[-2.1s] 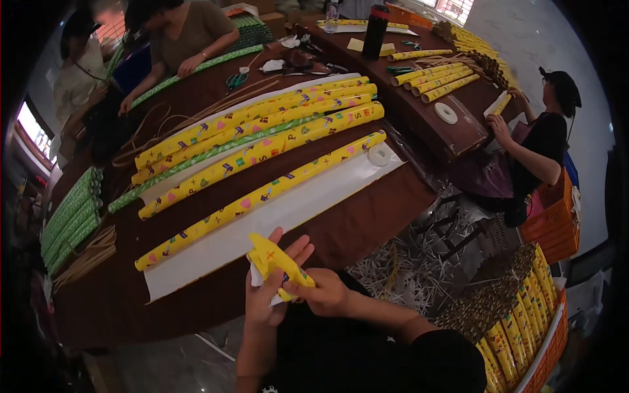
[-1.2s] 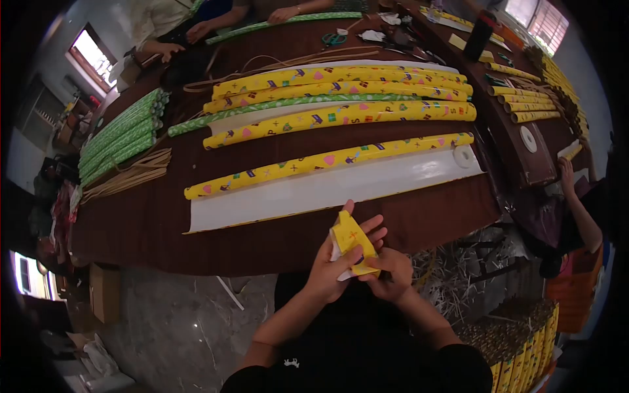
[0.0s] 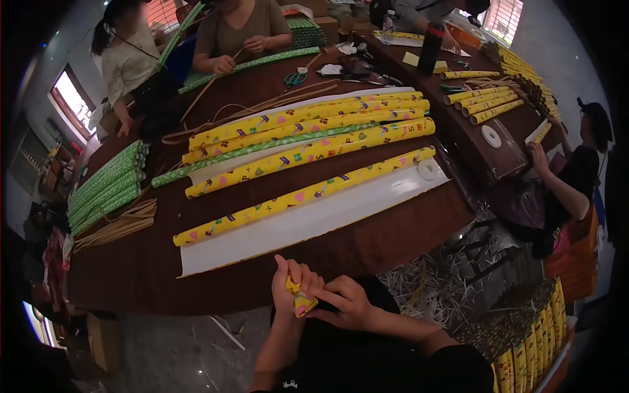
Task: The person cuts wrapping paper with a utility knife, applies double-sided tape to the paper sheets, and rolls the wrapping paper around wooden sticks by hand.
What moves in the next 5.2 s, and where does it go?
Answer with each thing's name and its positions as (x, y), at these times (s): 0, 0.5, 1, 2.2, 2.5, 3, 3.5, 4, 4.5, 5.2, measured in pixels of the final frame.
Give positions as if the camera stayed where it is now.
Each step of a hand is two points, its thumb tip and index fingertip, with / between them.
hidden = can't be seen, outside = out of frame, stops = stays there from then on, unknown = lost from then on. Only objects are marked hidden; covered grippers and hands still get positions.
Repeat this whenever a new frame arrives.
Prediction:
yellow wrapping paper scrap: (300, 299) (299, 303) (300, 304) (403, 308) (410, 299) hidden hidden hidden hidden hidden
left hand: (269, 256)/(292, 282) (268, 258)/(292, 293) (264, 261)/(293, 296) (347, 307)/(359, 301) (350, 310)/(361, 303) (326, 309)/(328, 302) (289, 364)/(304, 368) (298, 373)/(300, 380) (284, 311)/(281, 313) (258, 218)/(259, 199)
right hand: (309, 316)/(310, 292) (314, 314)/(306, 304) (315, 315)/(309, 304) (415, 307)/(414, 314) (422, 300)/(423, 305) (387, 294)/(382, 301) (405, 329)/(405, 334) (407, 335)/(409, 339) (383, 311)/(377, 316) (355, 186)/(352, 172)

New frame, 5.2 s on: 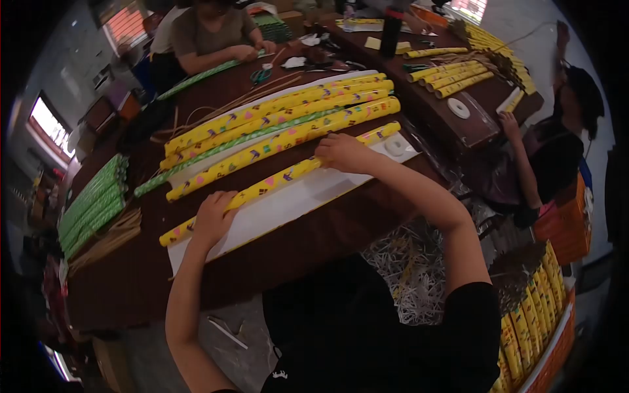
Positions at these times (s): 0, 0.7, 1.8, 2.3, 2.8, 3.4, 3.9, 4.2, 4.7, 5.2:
yellow wrapping paper roll with loose white flap: (283, 181) (288, 175) (249, 222) (229, 221) (179, 204) (175, 209) (195, 158) (187, 190) (243, 184) (291, 220)
white double-sided tape roll: (396, 146) (396, 146) (405, 144) (409, 159) stops
left hand: (235, 211)/(234, 193) (235, 211)/(232, 195) (194, 222)/(199, 206) (171, 236)/(172, 219) (124, 234)/(125, 216) (111, 221)/(119, 209) (134, 157)/(154, 145) (151, 256)/(142, 221) (175, 244)/(164, 223) (231, 261)/(226, 246)
right hand: (325, 169)/(320, 156) (338, 159)/(337, 149) (406, 150)/(410, 145) (409, 162)/(415, 160) (405, 160)/(410, 158) (337, 165)/(325, 151) (208, 218)/(202, 215) (175, 197)/(169, 193) (211, 218)/(196, 209) (268, 246)/(263, 234)

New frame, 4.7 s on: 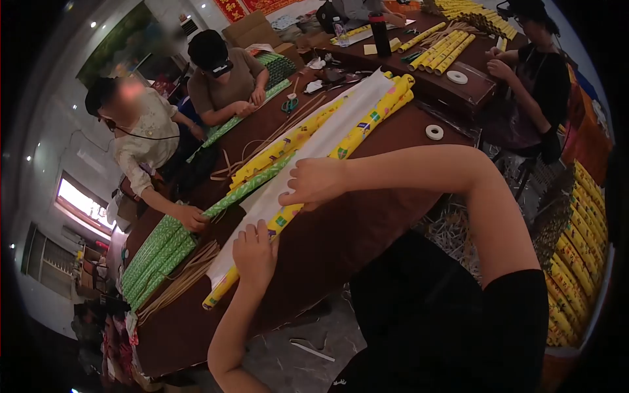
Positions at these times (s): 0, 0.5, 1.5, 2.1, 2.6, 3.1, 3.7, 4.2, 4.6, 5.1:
yellow wrapping paper roll with loose white flap: (314, 185) (365, 204) (394, 206) (390, 207) (390, 203) (378, 209) (363, 228) (377, 215) (380, 216) (379, 220)
white double-sided tape roll: (433, 132) (433, 132) (433, 132) (433, 132) (433, 132) (434, 127) (438, 122) (336, 222) (308, 252) (300, 246)
left hand: (273, 239)/(262, 221) (324, 244)/(318, 230) (347, 254)/(341, 239) (344, 252)/(338, 236) (344, 254)/(338, 237) (339, 249)/(333, 234) (338, 258)/(328, 242) (367, 235)/(357, 222) (375, 228)/(367, 216) (377, 230)/(368, 220)
right hand: (304, 205)/(291, 198) (354, 218)/(348, 208) (428, 190)/(422, 174) (428, 183)/(424, 168) (426, 180)/(421, 163) (434, 135)/(428, 135) (443, 125)/(438, 119) (336, 209)/(332, 219) (301, 240)/(302, 251) (300, 232)/(298, 243)

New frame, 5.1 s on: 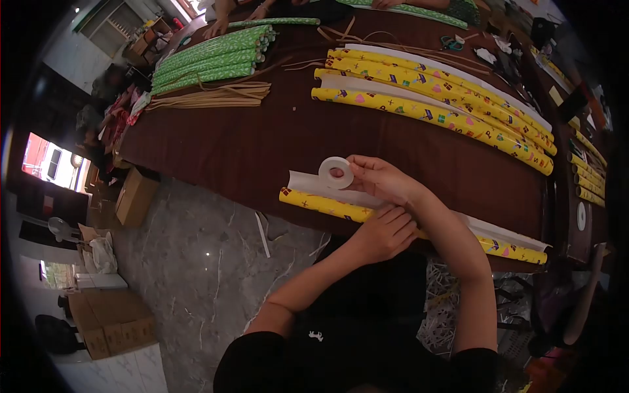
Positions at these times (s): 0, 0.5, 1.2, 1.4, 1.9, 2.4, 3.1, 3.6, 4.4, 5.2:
yellow wrapping paper roll with loose white flap: (421, 232) (369, 214) stops
white double-sided tape roll: (336, 173) (326, 189) (327, 200) (326, 200) (339, 194) (356, 193) (356, 181) stops
left hand: (410, 239)/(414, 225) (326, 195)/(317, 178) (318, 205)/(314, 193) (318, 209)/(315, 196) (308, 200)/(302, 188) (298, 178)/(294, 169) (293, 169)/(289, 163) (294, 168)/(292, 160) (296, 166)/(296, 157) (329, 198)/(334, 178)
right hand: (349, 164)/(337, 171) (333, 204)/(332, 197) (335, 214)/(329, 198) (334, 214)/(327, 199) (333, 207)/(333, 184) (342, 193)/(344, 187) (348, 187)/(341, 181) stops

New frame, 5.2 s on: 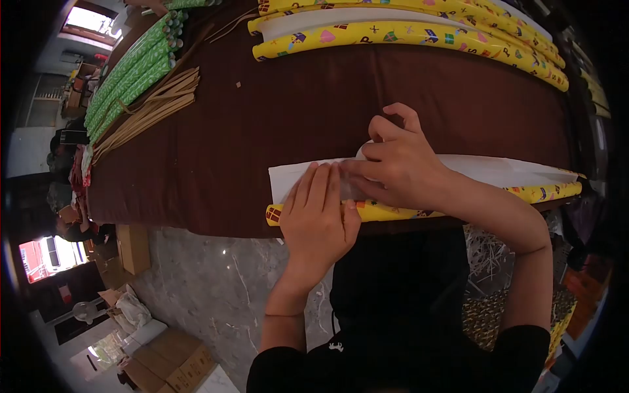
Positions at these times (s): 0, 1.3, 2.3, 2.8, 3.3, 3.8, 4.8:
yellow wrapping paper roll with loose white flap: (425, 212) (425, 212) (494, 196) (508, 194) (508, 194) (491, 198) (519, 194)
white double-sided tape roll: (363, 153) (479, 158) (520, 168) (544, 165) (540, 162) (519, 164) (564, 172)
left hand: (340, 201)/(335, 167) (346, 202)/(336, 169) (461, 193)/(451, 165) (461, 191)/(450, 159) (458, 191)/(450, 159) (423, 196)/(416, 164) (502, 187)/(498, 160)
right hand: (358, 176)/(355, 166) (463, 156)/(479, 149) (500, 168)/(513, 153) (529, 161)/(545, 154) (526, 156)/(541, 150) (506, 155)/(522, 146) (550, 170)/(561, 160)

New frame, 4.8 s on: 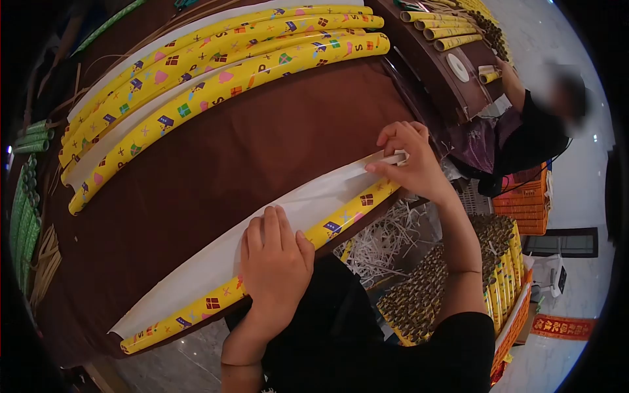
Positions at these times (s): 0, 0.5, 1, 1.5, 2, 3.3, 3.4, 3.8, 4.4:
yellow wrapping paper roll with loose white flap: (311, 239) (314, 238) (300, 251) (318, 238) (321, 238) (292, 276) stops
white double-sided tape roll: (392, 159) (378, 151) (374, 152) (420, 135) (417, 128) (429, 128) (428, 128) (429, 124) hidden
left hand: (295, 235)/(276, 211) (294, 235)/(277, 210) (353, 194)/(333, 176) (368, 182)/(352, 164) (368, 184)/(351, 162) (392, 130)/(388, 122) (396, 130)/(391, 125) (407, 128)/(398, 126) (404, 127)/(399, 126)
right hand: (369, 170)/(382, 148) (361, 154)/(376, 136) (358, 155)/(371, 137) (401, 144)/(408, 126) (403, 131)/(415, 117) (419, 130)/(430, 120) (418, 129)/(430, 121) (419, 130)/(423, 123) (416, 131)/(420, 128)

